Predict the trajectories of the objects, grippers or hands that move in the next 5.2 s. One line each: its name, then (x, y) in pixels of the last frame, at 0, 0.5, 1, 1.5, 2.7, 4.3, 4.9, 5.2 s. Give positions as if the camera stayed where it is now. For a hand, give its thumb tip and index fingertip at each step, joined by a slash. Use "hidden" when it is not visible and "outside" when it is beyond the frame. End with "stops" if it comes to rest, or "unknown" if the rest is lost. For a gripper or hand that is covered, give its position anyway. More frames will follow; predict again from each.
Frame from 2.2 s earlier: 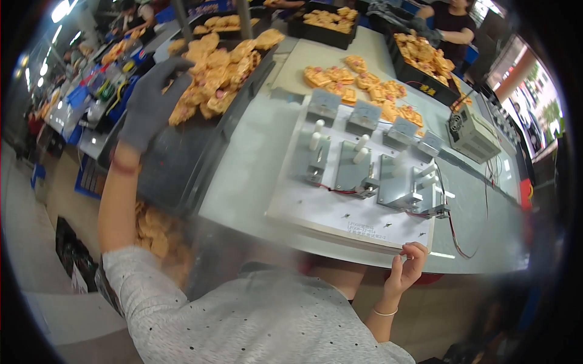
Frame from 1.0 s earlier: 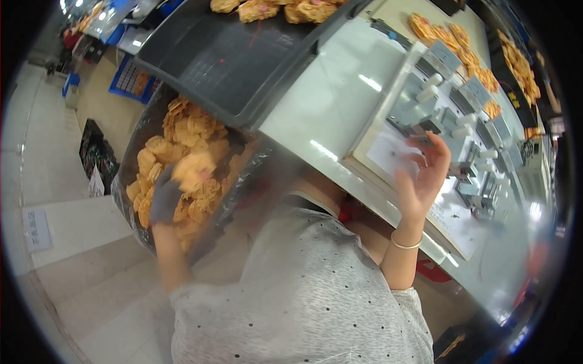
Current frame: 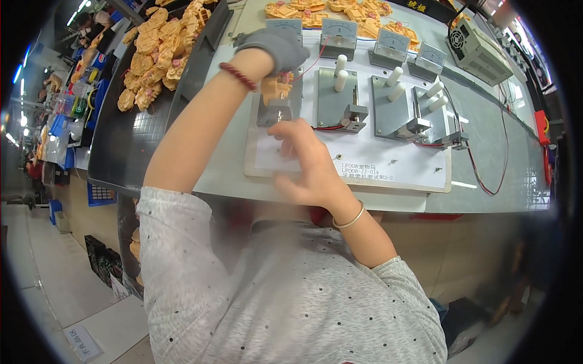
orange plastic toy gearbox: (278, 85) (278, 70) stops
orange plastic toy gearbox: hidden hidden hidden (175, 243) (345, 85) (342, 77) stops
orange plastic toy gearbox: hidden hidden hidden hidden hidden (201, 208) (395, 70) (408, 105)
left hand: (294, 56)/(284, 48) (185, 235)/(189, 229) (200, 242)/(198, 232) (155, 238)/(165, 222) (321, 94)/(371, 72) (200, 216)/(187, 192) (390, 59)/(404, 65) (411, 125)/(438, 103)
right hand: (285, 171)/(275, 132) (347, 152)/(370, 114) (360, 157)/(378, 123) (348, 162)/(365, 121) (340, 168)/(350, 132) (399, 162)/(419, 140) (393, 165)/(407, 144) (393, 167)/(408, 145)

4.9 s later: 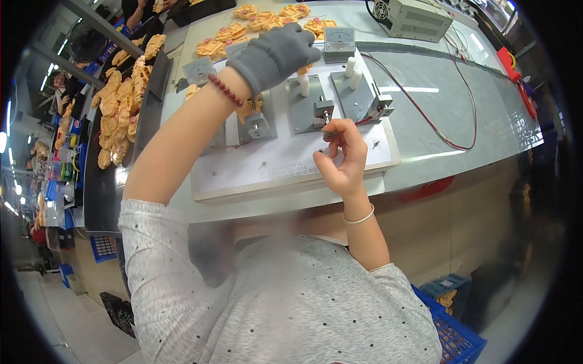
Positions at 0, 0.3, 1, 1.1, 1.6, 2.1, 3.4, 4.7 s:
orange plastic toy gearbox: (303, 66) (315, 94) (303, 83) stops
orange plastic toy gearbox: hidden hidden hidden hidden hidden (146, 290) (354, 72) (354, 72)
left hand: (291, 58)/(306, 57) (321, 111)/(344, 78) (144, 280)/(147, 275) (161, 272)/(159, 267) (184, 256)/(166, 263) (151, 250)/(156, 235) (377, 141)/(386, 111) (279, 167)/(271, 168)
right hand: (319, 156)/(327, 131) (320, 158)/(327, 131) (404, 119)/(416, 100) (413, 120)/(421, 103) (421, 122)/(425, 107) (382, 139)/(392, 112) (384, 145)/(401, 125) (323, 152)/(331, 157)

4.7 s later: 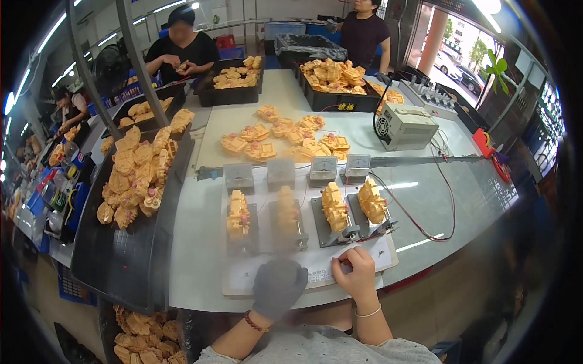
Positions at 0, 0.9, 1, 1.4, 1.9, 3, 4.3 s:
left hand: (302, 271)/(296, 272) (301, 274)/(294, 276) (301, 274)/(294, 276) (300, 273)/(294, 275) (301, 273)/(294, 277) (244, 278)/(216, 242) (290, 267)/(286, 264)
right hand: (337, 259)/(344, 263) (339, 262)/(345, 265) (340, 263)/(345, 263) (414, 213)/(400, 204) (413, 207)/(384, 195) (382, 256)/(389, 228) (345, 260)/(347, 254)

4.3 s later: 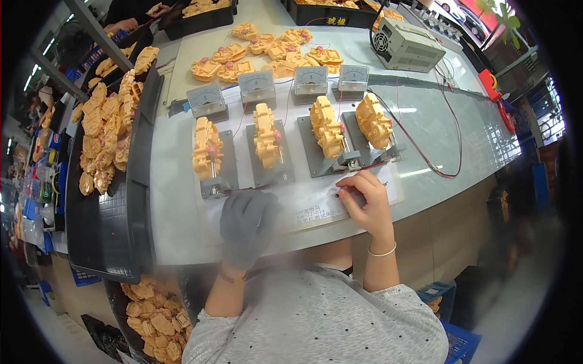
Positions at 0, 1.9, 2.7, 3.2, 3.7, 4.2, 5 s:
orange plastic toy gearbox: (207, 147) (207, 147) (207, 147) (207, 147) (207, 147) (207, 147) (189, 117)
left hand: (277, 205)/(271, 202) (283, 210)/(278, 207) (282, 212)/(277, 210) (282, 207)/(277, 206) (288, 211)/(281, 211) (231, 217)/(226, 215) (201, 130)/(193, 123)
right hand: (343, 193)/(344, 187) (345, 194)/(344, 188) (338, 201)/(340, 195) (338, 196)/(340, 190) (340, 198)/(343, 194) (387, 184)/(388, 180) (233, 224)/(224, 199)

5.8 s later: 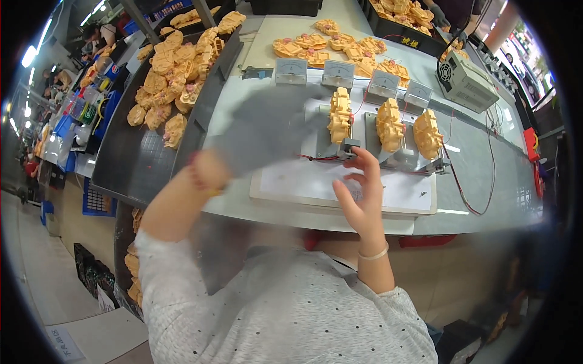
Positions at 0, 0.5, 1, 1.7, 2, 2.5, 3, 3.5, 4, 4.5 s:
orange plastic toy gearbox: (340, 116) (238, 66) hidden hidden hidden hidden hidden hidden hidden hidden
orange plastic toy gearbox: (390, 125) (390, 125) (390, 125) (212, 74) (156, 112) hidden hidden hidden hidden hidden
orange plastic toy gearbox: (427, 134) (427, 134) (427, 134) (427, 134) (427, 134) (416, 92) (384, 24) (186, 121) (162, 134) (162, 134)
left hand: (305, 114)/(305, 100) (241, 62)/(239, 60) (292, 47)/(290, 30) (208, 60)/(208, 58) (163, 116)/(160, 113) (432, 147)/(430, 138) (393, 37)/(378, 25) (184, 119)/(180, 109) (147, 147)/(134, 131) (163, 244)/(156, 244)
right hand: (341, 186)/(355, 154) (369, 204)/(391, 173) (406, 193)/(423, 170) (423, 220)/(443, 203) (448, 229)/(458, 218) (429, 175)/(439, 165) (434, 178)/(450, 162) (434, 178)/(447, 165) (435, 177)/(447, 165) (439, 177)/(450, 166)

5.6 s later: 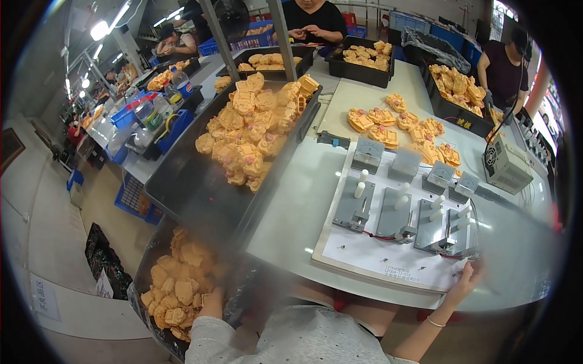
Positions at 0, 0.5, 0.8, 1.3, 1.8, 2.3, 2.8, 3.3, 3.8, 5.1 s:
orange plastic toy gearbox: hidden hidden (195, 264) (187, 272) (230, 282) (237, 287) (255, 278) (260, 280) (268, 279) (276, 269)
left hand: (237, 277)/(234, 269) (226, 282)/(225, 274) (196, 277)/(193, 272) (201, 266)/(194, 262) (211, 273)/(220, 269) (219, 277)/(235, 275) (247, 275)/(246, 269) (245, 275)/(257, 269) (258, 281)/(270, 265) (263, 278)/(279, 261)

